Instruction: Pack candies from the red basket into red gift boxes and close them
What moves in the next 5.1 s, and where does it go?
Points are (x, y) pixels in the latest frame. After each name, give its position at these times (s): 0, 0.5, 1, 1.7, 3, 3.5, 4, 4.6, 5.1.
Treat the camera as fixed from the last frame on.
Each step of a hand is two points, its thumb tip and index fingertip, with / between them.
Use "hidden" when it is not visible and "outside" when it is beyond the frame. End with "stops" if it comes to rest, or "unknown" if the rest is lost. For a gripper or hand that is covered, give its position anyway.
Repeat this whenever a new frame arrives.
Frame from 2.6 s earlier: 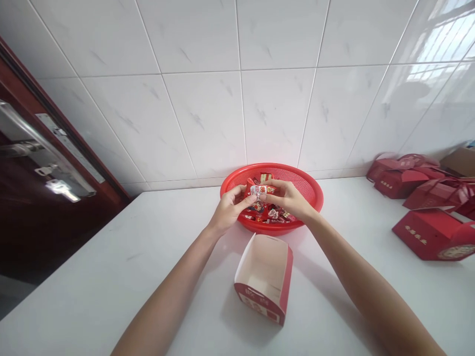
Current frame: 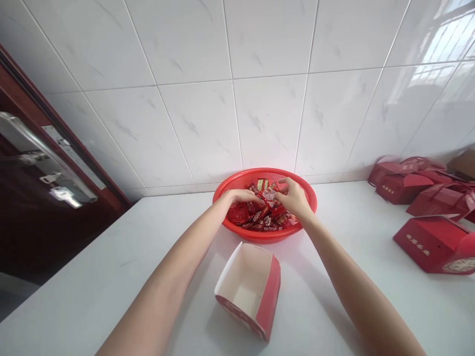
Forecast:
bunch of red wrapped candies: (269, 196) (271, 195) (274, 192) (273, 195) (267, 189) (271, 187) (275, 186) (280, 186) (282, 182)
left hand: (263, 208)/(260, 205) (263, 206)/(267, 204) (261, 196)/(260, 200) (262, 206)/(264, 196) (275, 184)/(266, 189) (250, 179)/(247, 186) (254, 179)/(253, 181) (271, 196)/(271, 196) (274, 193)/(272, 192)
right hand: (277, 195)/(275, 184) (278, 194)/(277, 183) (281, 192)/(280, 181) (280, 194)/(278, 184) (260, 192)/(264, 195) (264, 191)/(268, 192) (268, 191)/(271, 190) (272, 191)/(276, 184) (272, 188)/(276, 183)

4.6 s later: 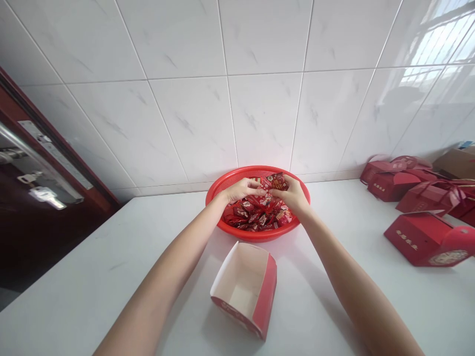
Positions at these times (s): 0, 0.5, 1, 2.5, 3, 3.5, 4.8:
bunch of red wrapped candies: (276, 184) (278, 180) (275, 182) (273, 183) (277, 179) (277, 179) (286, 175)
left hand: (268, 195)/(267, 194) (270, 191)/(269, 191) (265, 184)/(259, 182) (251, 200)/(247, 201) (251, 182)/(252, 186) (259, 187)/(262, 184) (250, 192)/(257, 190)
right hand: (269, 189)/(272, 182) (268, 187)/(272, 182) (267, 188)/(270, 183) (266, 191)/(268, 185) (270, 185)/(274, 180) (270, 184)/(274, 181) (279, 180)/(284, 176)

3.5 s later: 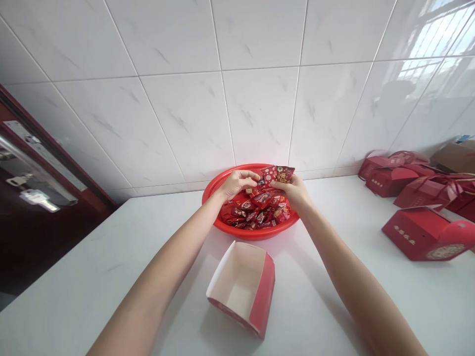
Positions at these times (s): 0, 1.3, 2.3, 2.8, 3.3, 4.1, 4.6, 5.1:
bunch of red wrapped candies: (275, 177) (283, 173) (288, 171) (288, 171) (286, 171) (278, 172) (272, 178) (272, 179)
orange-red wrapped candy: hidden hidden hidden (281, 197) (278, 196) (248, 187) (240, 184) (244, 185)
left hand: (256, 185)/(259, 182) (248, 190)/(254, 189) unknown
right hand: (267, 182)/(271, 179) (277, 177)/(281, 173) (280, 175)/(284, 172) (279, 175)/(282, 173) (278, 175)/(281, 174) (270, 179)/(273, 175) (266, 184)/(268, 179) (264, 185)/(267, 179)

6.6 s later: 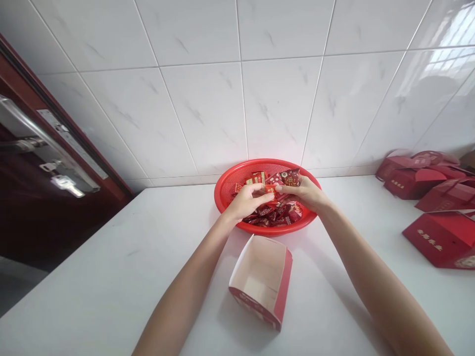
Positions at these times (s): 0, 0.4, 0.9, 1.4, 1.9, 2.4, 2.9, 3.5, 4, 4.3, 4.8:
bunch of red wrapped candies: (284, 181) (287, 178) (287, 178) (288, 177) (288, 177) (287, 178) (288, 178) (287, 179) (291, 172) (286, 186) (265, 246)
orange-red wrapped candy: (270, 191) (272, 188) (272, 187) (273, 185) (273, 183) (272, 183) (272, 184) (273, 183) (273, 175) (255, 211) (233, 324)
left hand: (280, 195)/(277, 193) (279, 194)/(274, 195) (278, 193)/(269, 196) (281, 196)/(272, 199) (277, 192)/(273, 193) (274, 191)/(271, 196) (277, 190)/(278, 192) (277, 186)/(275, 191) (272, 180)/(273, 185) (256, 213)/(253, 219) (228, 341)/(245, 340)
right hand: (274, 188)/(275, 188) (275, 188)/(277, 186) (276, 186)/(277, 184) (277, 184)/(279, 183) (277, 185)/(278, 182) (275, 186)/(279, 183) (277, 189)/(279, 186) (275, 189)/(277, 185) (277, 190)/(276, 182) (272, 211)/(274, 200) (264, 267)/(257, 256)

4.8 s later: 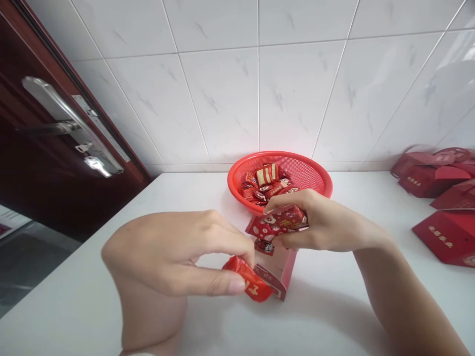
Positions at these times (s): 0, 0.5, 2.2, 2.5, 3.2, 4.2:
bunch of red wrapped candies: (276, 223) (277, 213) (277, 260) (271, 270) stops
orange-red wrapped candy: (249, 279) (259, 283) hidden (277, 228) (285, 229) hidden
left hand: (245, 289)/(259, 292) (258, 293)/(263, 302) unknown
right hand: (275, 241)/(269, 231) (274, 230)/(264, 222) (290, 252)/(279, 257) (288, 237)/(275, 228) (289, 225)/(295, 233) (300, 273)/(298, 287)

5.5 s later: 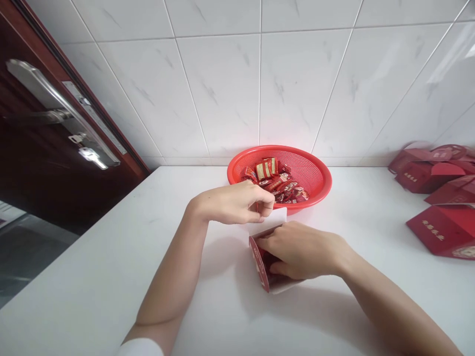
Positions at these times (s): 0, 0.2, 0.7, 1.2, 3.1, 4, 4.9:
red cardboard gift box: (273, 258) (273, 257) (268, 241) (268, 246) (297, 277) (321, 288) (307, 281)
left hand: (261, 219)/(259, 222) (260, 218)/(258, 222) (257, 204)/(256, 210) (247, 225)/(258, 218) (292, 272)/(289, 267) (318, 315)/(308, 328) (287, 287)/(282, 301)
right hand: (278, 266)/(283, 271) (284, 258)/(283, 265) (296, 238)/(279, 235) (287, 237)/(293, 235) (313, 242)/(307, 242) (299, 243)/(302, 245) (312, 247)/(308, 237)

